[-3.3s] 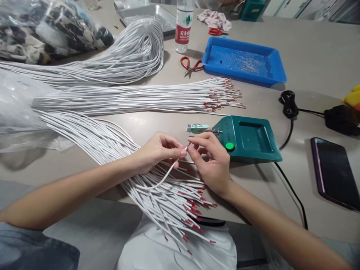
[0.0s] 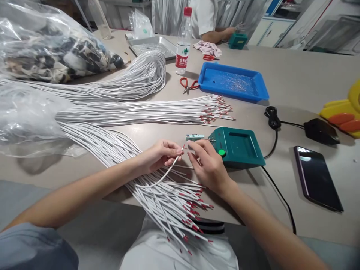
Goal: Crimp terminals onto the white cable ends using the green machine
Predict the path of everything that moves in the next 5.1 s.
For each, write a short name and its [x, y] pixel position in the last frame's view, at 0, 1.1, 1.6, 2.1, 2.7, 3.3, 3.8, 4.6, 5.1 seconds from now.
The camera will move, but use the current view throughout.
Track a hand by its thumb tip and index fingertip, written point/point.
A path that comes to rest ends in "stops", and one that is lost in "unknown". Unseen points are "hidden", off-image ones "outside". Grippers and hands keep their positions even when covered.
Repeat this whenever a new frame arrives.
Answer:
white cable with red wire tip: [168, 170] [163, 168] [163, 168] [161, 169] [161, 166] [163, 170] [163, 173] [148, 121] hidden
mint green clothespin clip: [195, 137] [195, 137] [193, 139] [188, 143] [193, 139] stops
left hand: [184, 152]/[182, 156] [180, 144]/[183, 135] [181, 145]/[183, 140] [179, 146]/[181, 141] [179, 143]/[181, 138] [183, 153]/[191, 139] [184, 158]/[193, 148] [147, 120]/[151, 121] [164, 127]/[164, 131]
right hand: [192, 154]/[186, 144] [202, 144]/[205, 139] [200, 142]/[204, 143] [195, 144]/[198, 146] [206, 129]/[204, 130] [183, 155]/[181, 145] [189, 154]/[188, 160] [189, 168]/[187, 172] [179, 172]/[176, 177]

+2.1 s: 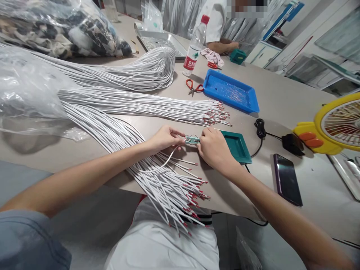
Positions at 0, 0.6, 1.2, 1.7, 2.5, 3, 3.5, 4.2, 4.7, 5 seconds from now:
white cable with red wire tip: [166, 161] [168, 158] [173, 162] [174, 164] [156, 115] hidden hidden hidden hidden hidden
white cable with red wire tip: hidden hidden hidden hidden [181, 157] [173, 156] [191, 157] [183, 147] [189, 149] [190, 152]
left hand: [186, 142]/[187, 138] [187, 139]/[187, 135] [195, 147]/[199, 136] [197, 152]/[201, 145] [155, 113]/[158, 115] [173, 123]/[172, 126] [201, 157]/[198, 160] [194, 146]/[191, 142] [195, 149]/[187, 156] [196, 151]/[187, 161]
right hand: [199, 142]/[201, 144] [213, 129]/[208, 130] [193, 149]/[191, 140] [199, 150]/[198, 154] [198, 162]/[196, 165] [187, 165]/[184, 169] [188, 153]/[187, 162] [194, 146]/[191, 143] [193, 147]/[191, 150] [194, 151]/[194, 152]

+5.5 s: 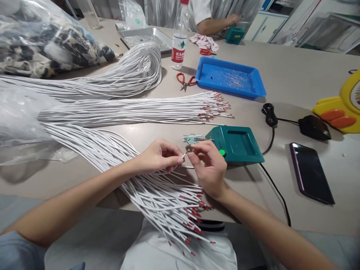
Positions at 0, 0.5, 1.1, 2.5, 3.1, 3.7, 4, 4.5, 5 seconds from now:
white cable with red wire tip: [180, 159] [179, 159] [180, 159] [179, 157] [178, 155] [180, 156] [181, 157] [177, 148] [180, 154]
left hand: [188, 161]/[181, 166] [189, 162]/[180, 164] [188, 162]/[180, 164] [188, 162]/[180, 164] [188, 156]/[177, 162] [187, 160]/[178, 162] [185, 159]/[178, 164] [184, 151]/[178, 154] [186, 159]/[178, 161]
right hand: [191, 155]/[191, 150] [185, 156]/[184, 147] [185, 156]/[185, 147] [190, 155]/[193, 147] [189, 155]/[181, 145] [187, 151]/[184, 148] [185, 151]/[186, 156] [184, 153]/[186, 157] [186, 150]/[186, 154]

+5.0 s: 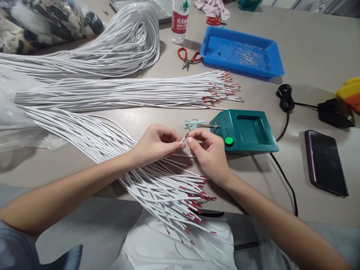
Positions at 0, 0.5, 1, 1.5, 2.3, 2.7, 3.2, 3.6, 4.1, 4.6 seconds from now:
white cable with red wire tip: [181, 142] [181, 142] [174, 143] [180, 144] [176, 145] [179, 146] [176, 147] [176, 146] [175, 146] [180, 145]
left hand: [188, 147]/[179, 150] [188, 146]/[179, 149] [187, 138]/[179, 141] [191, 142]/[181, 152] [190, 140]/[183, 148] [191, 144]/[184, 150] [189, 141]/[184, 148] [188, 141]/[182, 149] [187, 139]/[182, 147] [188, 145]/[183, 151]
right hand: [188, 137]/[187, 141] [187, 137]/[185, 137] [187, 138]/[186, 139] [188, 140]/[184, 130] [190, 140]/[190, 138] [187, 135]/[186, 137] [193, 135]/[190, 133] [192, 140]/[186, 128] [195, 138]/[187, 136] [187, 138]/[186, 141]

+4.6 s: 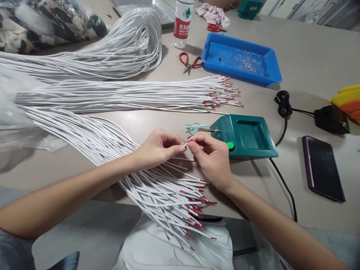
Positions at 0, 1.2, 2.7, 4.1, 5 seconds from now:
left hand: [190, 149]/[184, 155] [183, 148]/[184, 153] [189, 141]/[184, 152] [192, 152]/[184, 155] [190, 147]/[183, 151]
right hand: [189, 142]/[188, 145] [188, 146]/[190, 152] [195, 143]/[185, 132] [198, 137]/[189, 138] [188, 143]/[186, 145]

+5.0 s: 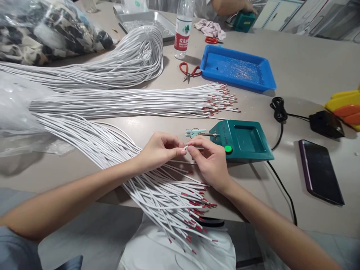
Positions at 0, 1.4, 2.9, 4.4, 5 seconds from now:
white cable with red wire tip: [182, 150] [168, 151] [167, 154] [171, 146] [169, 153]
mint green clothespin clip: [195, 133] [194, 135] [189, 138] [181, 141] [192, 135]
left hand: [190, 151]/[183, 154] [181, 140]/[185, 131] [181, 143]/[181, 140] [178, 144]/[184, 135] [182, 141]/[185, 134]
right hand: [189, 147]/[186, 149] [205, 138]/[206, 137] [201, 139]/[201, 142] [182, 139]/[184, 145] [198, 138]/[200, 135]

